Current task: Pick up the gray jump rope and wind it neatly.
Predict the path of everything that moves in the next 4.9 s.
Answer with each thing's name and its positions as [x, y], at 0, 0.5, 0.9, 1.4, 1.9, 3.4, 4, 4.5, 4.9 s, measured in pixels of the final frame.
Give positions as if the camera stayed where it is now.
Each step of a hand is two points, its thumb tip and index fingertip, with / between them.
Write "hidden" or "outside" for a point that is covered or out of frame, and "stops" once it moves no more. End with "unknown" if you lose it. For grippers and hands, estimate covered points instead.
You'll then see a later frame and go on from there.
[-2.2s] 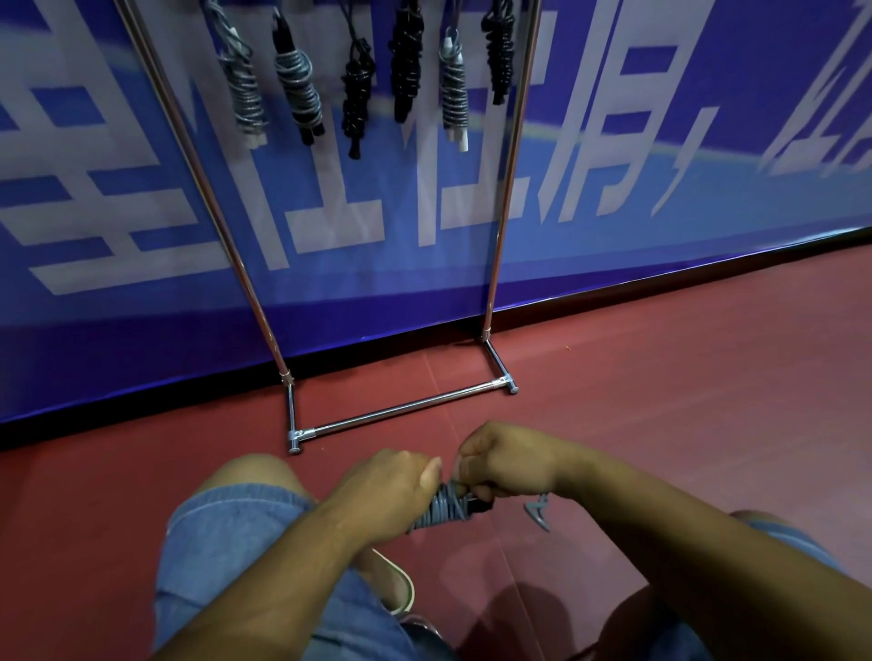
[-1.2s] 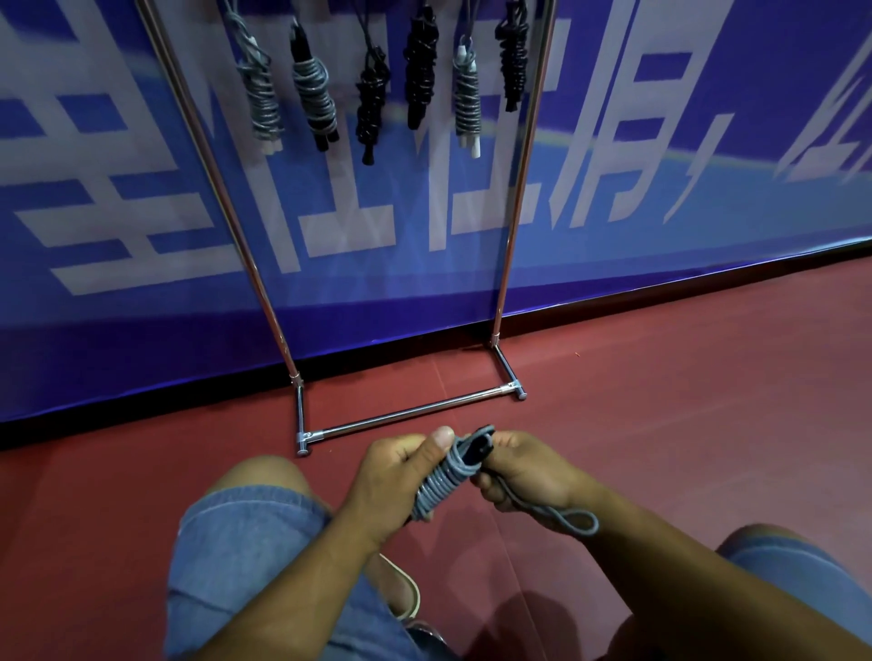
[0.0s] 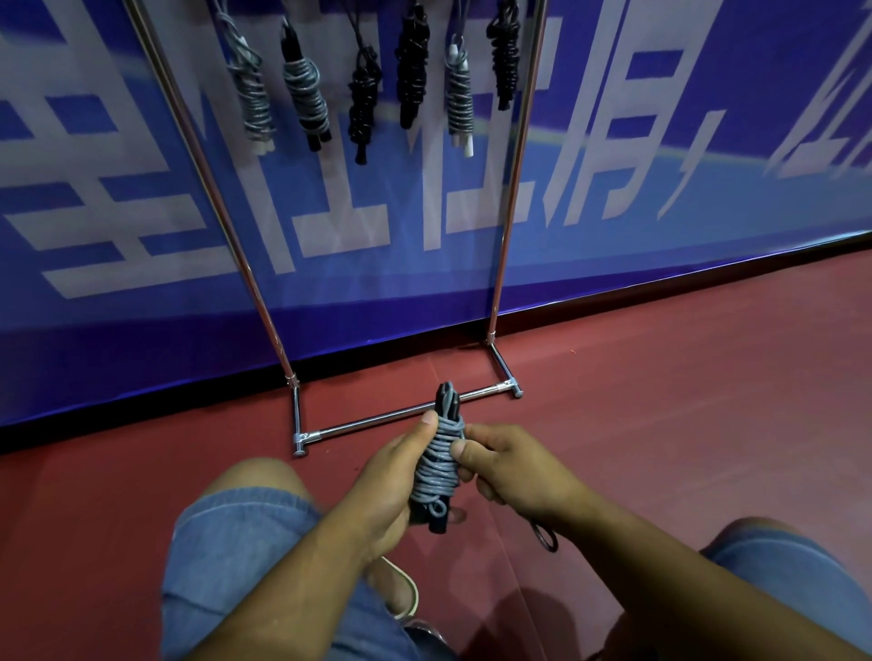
gray jump rope with black handles: [437, 461] [428, 443] [422, 441] [431, 446] [436, 450] [426, 461] [422, 466] [422, 457] [424, 458]
left hand: [437, 414]/[469, 434] [456, 421]/[427, 407] [405, 391]/[434, 410] [430, 393]/[441, 391] [449, 392]/[438, 388] [432, 413]/[440, 396] [425, 424]/[447, 418] [425, 420]/[437, 409] [425, 422]/[441, 415]
right hand: [456, 443]/[450, 462] [470, 436]/[456, 442] [441, 457]/[436, 417] [462, 405]/[449, 419] [472, 390]/[462, 367] [448, 408]/[451, 402] [440, 422]/[433, 414] [435, 422]/[441, 423] [443, 419]/[427, 417]

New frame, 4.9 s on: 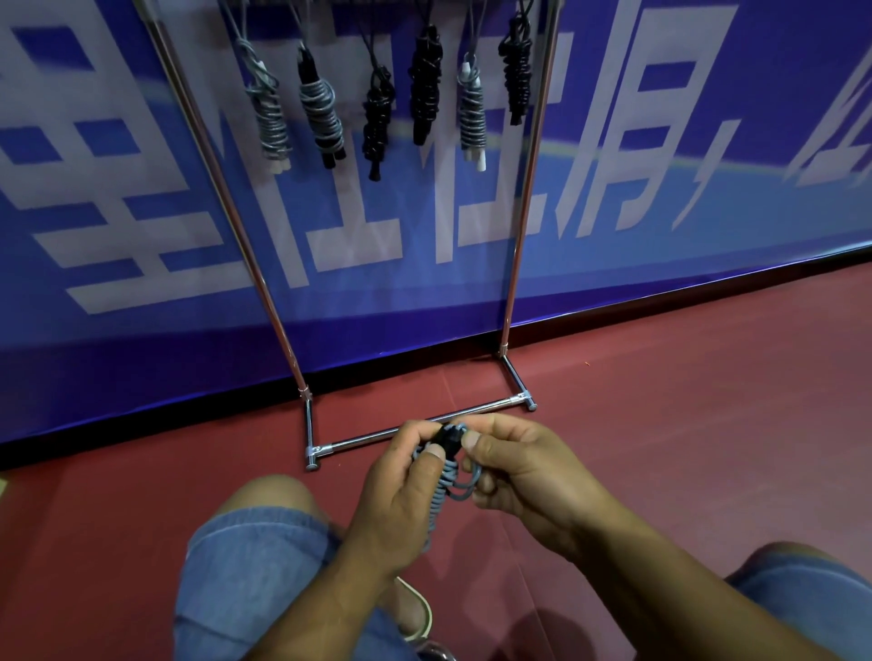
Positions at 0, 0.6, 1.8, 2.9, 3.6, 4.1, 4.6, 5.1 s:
gray jump rope with black handles: [440, 480] [459, 451] [443, 461] [448, 491] [446, 477] [464, 406] [483, 248] [476, 137]
left hand: [441, 442]/[457, 435] [453, 435]/[461, 418] [475, 449]/[470, 416] [470, 430]/[481, 437] [480, 413]/[498, 416] [488, 341]/[502, 340] [502, 188]/[510, 185] [480, 87]/[478, 83]
right hand: [459, 439]/[443, 436] [476, 427]/[476, 439] [482, 416]/[453, 410] [497, 392]/[492, 407] [506, 348]/[501, 360] [515, 283]/[506, 296] [514, 174]/[501, 164] [465, 155]/[467, 127]

